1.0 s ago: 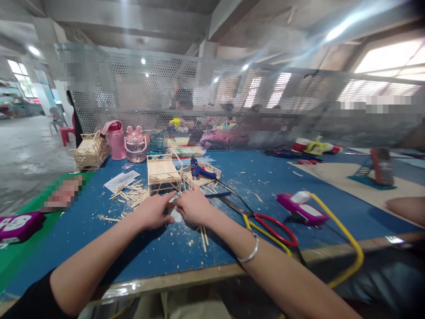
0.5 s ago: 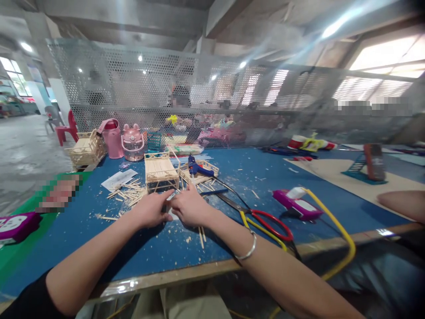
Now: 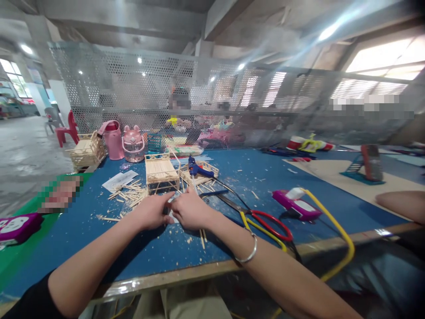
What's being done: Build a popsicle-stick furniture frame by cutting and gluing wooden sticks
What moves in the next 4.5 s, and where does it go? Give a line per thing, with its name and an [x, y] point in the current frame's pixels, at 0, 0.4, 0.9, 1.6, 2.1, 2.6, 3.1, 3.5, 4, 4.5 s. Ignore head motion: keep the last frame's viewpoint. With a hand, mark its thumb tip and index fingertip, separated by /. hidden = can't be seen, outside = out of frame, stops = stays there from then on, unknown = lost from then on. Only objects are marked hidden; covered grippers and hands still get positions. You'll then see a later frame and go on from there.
left hand: [171, 220]/[173, 191] [174, 218]/[170, 215] [173, 218]/[172, 188] stops
right hand: [174, 210]/[177, 214] [177, 202]/[182, 205] [176, 208]/[177, 210] [175, 205]/[179, 209] [175, 205]/[179, 209] [177, 203]/[179, 208] [175, 205]/[177, 209] [176, 208]/[179, 214] [175, 207]/[178, 211] [174, 206]/[177, 210]

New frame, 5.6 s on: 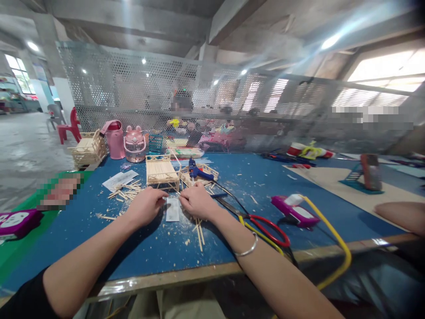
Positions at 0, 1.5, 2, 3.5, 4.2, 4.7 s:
small wooden stick piece: [171, 197] hidden hidden hidden hidden [172, 209]
left hand: [164, 200]/[169, 197] [170, 219]/[172, 193] [169, 219]/[173, 193] [168, 219]/[173, 194] [168, 220]/[173, 194] [177, 211]/[172, 212]
right hand: [180, 198]/[184, 206] [174, 209]/[177, 214] [174, 211]/[178, 216] [174, 207]/[176, 211] [174, 212]/[179, 218] [171, 208]/[177, 218]

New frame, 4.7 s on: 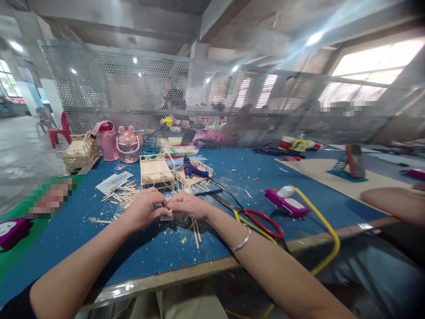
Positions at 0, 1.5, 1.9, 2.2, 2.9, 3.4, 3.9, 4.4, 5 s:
scissors with red and yellow handles: [242, 213] [240, 213] [244, 211] [251, 197] [177, 199] [180, 200] [180, 201] [181, 202] [182, 205]
small wooden stick piece: [167, 208] [168, 200] [167, 196] [166, 194] hidden hidden hidden hidden hidden
left hand: [172, 210]/[168, 211] [168, 197]/[169, 206] [167, 194]/[166, 204] [166, 192]/[167, 203] [165, 191]/[170, 201] [167, 193]/[173, 201] [168, 196]/[174, 204] [166, 200]/[173, 206] [167, 201]/[172, 210]
right hand: [166, 207]/[172, 216] [244, 219]/[241, 213] [261, 224]/[241, 203] [245, 208]/[232, 194] [166, 219]/[168, 200] [168, 223]/[168, 199] [168, 228]/[169, 196] [170, 232]/[169, 195] [171, 221]/[168, 202]

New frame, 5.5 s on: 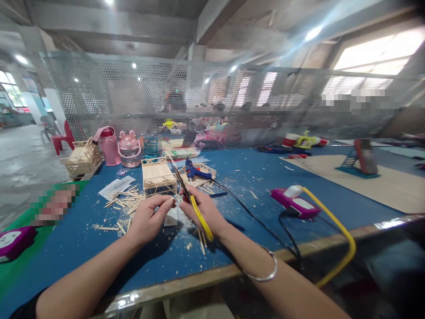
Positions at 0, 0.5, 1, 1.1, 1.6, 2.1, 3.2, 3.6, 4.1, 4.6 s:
scissors with red and yellow handles: [189, 195] [184, 204] [183, 205] [184, 205] [184, 206] [183, 207] [184, 209] [185, 210] [190, 198] [184, 205]
right hand: [178, 204]/[179, 197] [174, 220]/[173, 198] [173, 223]/[173, 197] [173, 225]/[172, 197] [173, 227]/[172, 196] [172, 231]/[171, 199] [174, 240]/[171, 201] [174, 235]/[173, 204] [181, 214]/[175, 195] [172, 231]/[171, 201]

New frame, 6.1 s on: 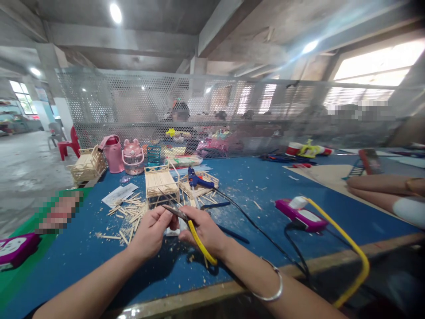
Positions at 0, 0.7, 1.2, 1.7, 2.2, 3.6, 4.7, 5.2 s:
scissors with red and yellow handles: [188, 220] [186, 219] [189, 220] [187, 215] [190, 211] [186, 219] [185, 215] [185, 216]
left hand: [174, 209]/[175, 224] [173, 208]/[176, 223] [173, 208]/[174, 222] [173, 208]/[174, 220] [169, 205]/[173, 209] [171, 213]/[179, 217] [168, 210]/[175, 207] [166, 213]/[176, 213]
right hand: [179, 238]/[176, 226] [182, 249]/[175, 224] [177, 231]/[176, 223] [175, 238]/[176, 215] [176, 232]/[177, 203] [174, 245]/[173, 214] [172, 239]/[175, 207] [171, 242]/[174, 207]

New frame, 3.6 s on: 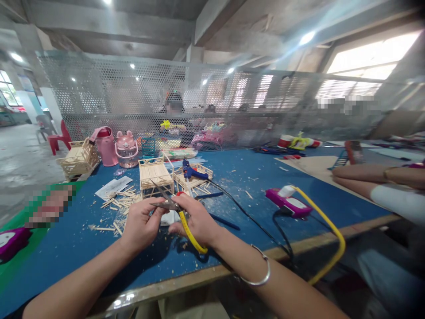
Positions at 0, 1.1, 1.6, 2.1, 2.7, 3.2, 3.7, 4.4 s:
small wooden stick piece: hidden hidden hidden hidden hidden hidden [160, 191] [164, 200]
left hand: [165, 204]/[173, 207] [162, 201]/[169, 198] [160, 204]/[170, 204] [159, 205]/[169, 209] [163, 202]/[171, 206] [160, 202]/[166, 207] [159, 194]/[163, 201] [162, 199]/[166, 207]
right hand: [168, 234]/[167, 205] [165, 228]/[169, 198] [165, 231]/[168, 198] [168, 236]/[168, 200] [167, 228]/[168, 205] [167, 221]/[169, 206] [169, 211]/[172, 206] [168, 232]/[165, 204]

